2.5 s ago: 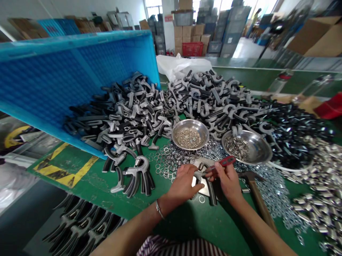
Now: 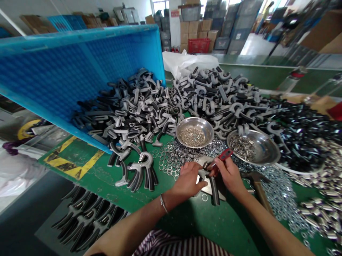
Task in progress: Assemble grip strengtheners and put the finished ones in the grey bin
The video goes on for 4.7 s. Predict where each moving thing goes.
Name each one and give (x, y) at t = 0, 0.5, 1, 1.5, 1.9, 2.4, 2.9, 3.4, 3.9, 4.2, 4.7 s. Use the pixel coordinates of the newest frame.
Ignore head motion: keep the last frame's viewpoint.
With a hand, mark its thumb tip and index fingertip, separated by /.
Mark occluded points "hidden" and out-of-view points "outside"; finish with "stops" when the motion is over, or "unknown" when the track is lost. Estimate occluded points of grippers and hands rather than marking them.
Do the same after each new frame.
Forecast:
red-handled tool: (223, 156) (225, 157) (217, 164) (229, 148) (209, 158) stops
left hand: (206, 183)/(203, 170) (207, 183)/(203, 170) (207, 183)/(203, 169) (209, 187)/(204, 169) (187, 135)/(187, 136) (190, 135)/(188, 136) (206, 172)/(205, 173) (208, 172)/(204, 173) (201, 182)/(210, 174) (199, 180)/(209, 173) (203, 183)/(209, 174)
right hand: (215, 160)/(215, 163) (217, 160)/(216, 163) (209, 165)/(210, 166) (224, 149)/(227, 155) (200, 140)/(202, 142) (193, 140)/(193, 135) (191, 138)/(191, 133) (222, 155)/(220, 159) (213, 176)/(208, 175) (211, 177)/(207, 175) (221, 189)/(207, 175)

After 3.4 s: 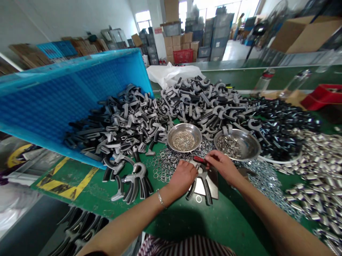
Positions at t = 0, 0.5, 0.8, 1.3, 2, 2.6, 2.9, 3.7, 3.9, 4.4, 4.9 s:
wooden-handled claw hammer: (246, 176) (246, 176) (246, 176) (246, 176) (258, 194) (223, 179) (229, 185) stops
left hand: (198, 173)/(195, 175) (193, 184)/(200, 175) (191, 183)/(199, 174) (194, 184)/(200, 176) (181, 139)/(181, 141) (179, 134)/(180, 134) (185, 135)/(184, 137) (200, 165)/(204, 164) (201, 163)/(201, 162) (200, 162)/(199, 165) (201, 166)/(199, 166)
right hand: (207, 156)/(206, 159) (202, 177)/(199, 176) (202, 178)/(198, 177) (212, 188)/(198, 177) (260, 215)/(257, 205) (229, 189)/(226, 201) (226, 195)/(227, 202) (226, 190)/(225, 194) stops

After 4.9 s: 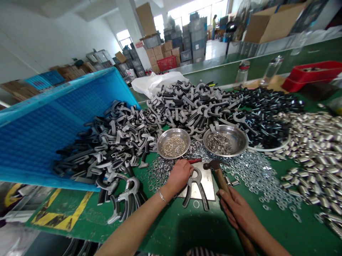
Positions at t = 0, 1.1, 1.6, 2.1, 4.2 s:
grey and black grip strengthener: (194, 184) (196, 183) (129, 198) stops
wooden-handled claw hammer: (222, 182) (211, 175) (216, 180) (221, 184) (221, 184)
left hand: (193, 169)/(192, 170) (186, 182)/(184, 180) (114, 204)/(118, 198) (109, 189)/(117, 185) unknown
right hand: (219, 190)/(219, 195) (211, 188)/(213, 190) unknown

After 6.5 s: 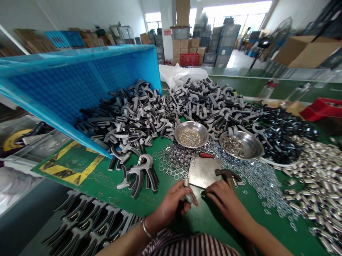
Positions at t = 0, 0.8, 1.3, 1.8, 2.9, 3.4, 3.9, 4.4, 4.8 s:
grey and black handle half: (188, 198) (202, 181) (209, 179) (213, 174) (209, 180) (207, 182) (203, 182) (198, 183) (199, 184)
steel coil spring: (186, 183) (195, 170) (202, 166) (207, 159) (205, 167) (202, 171) (200, 173) (194, 171) (193, 172)
small black plastic piece: hidden hidden hidden hidden (219, 184) (215, 187) (210, 186) (205, 186) (205, 188)
left hand: (192, 186)/(193, 191) (203, 170)/(204, 172) (211, 168)/(209, 170) (216, 161)/(213, 167) (212, 172)/(209, 176) (209, 174)/(206, 177) (206, 175)/(204, 179) (200, 174)/(198, 180) (199, 173)/(198, 179)
right hand: (208, 194)/(206, 195) (209, 180)/(207, 182) (213, 182)/(209, 174) (294, 154)/(296, 155) (221, 183)/(216, 192) (216, 182)/(212, 201) (210, 184)/(208, 198) (204, 189)/(205, 195) (204, 192)/(206, 196)

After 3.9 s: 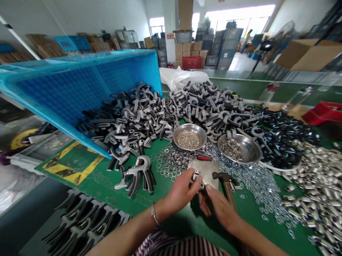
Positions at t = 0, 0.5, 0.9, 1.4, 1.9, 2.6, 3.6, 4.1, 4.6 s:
left hand: (201, 178)/(199, 183) (195, 177)/(193, 183) (194, 176)/(194, 182) (196, 178)/(196, 182) (195, 176)/(193, 180) (199, 179)/(196, 182) (197, 174)/(194, 179) (199, 173)/(200, 175) (198, 173)/(200, 175)
right hand: (204, 188)/(202, 201) (198, 193)/(200, 199) (198, 196)/(201, 200) (201, 185)/(199, 199) (201, 182)/(196, 201) (203, 182)/(200, 205) (201, 185)/(200, 194) (204, 180)/(201, 195) (203, 186)/(204, 193)

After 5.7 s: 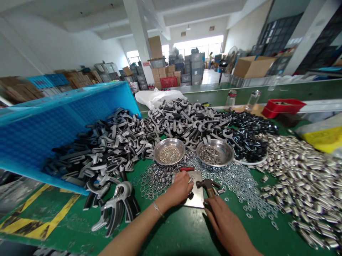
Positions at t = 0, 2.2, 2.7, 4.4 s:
wooden-handled claw hammer: (211, 193) (215, 201) (221, 195) (200, 176)
grey and black handle half: (190, 192) (179, 189) (187, 189) (186, 194)
left hand: (194, 185)/(192, 184) (175, 175)/(175, 174) (185, 178)/(184, 182) (193, 214)/(181, 178)
right hand: (206, 212)/(204, 205) (224, 210)/(219, 217) (223, 211)/(224, 217) (191, 188)/(189, 187)

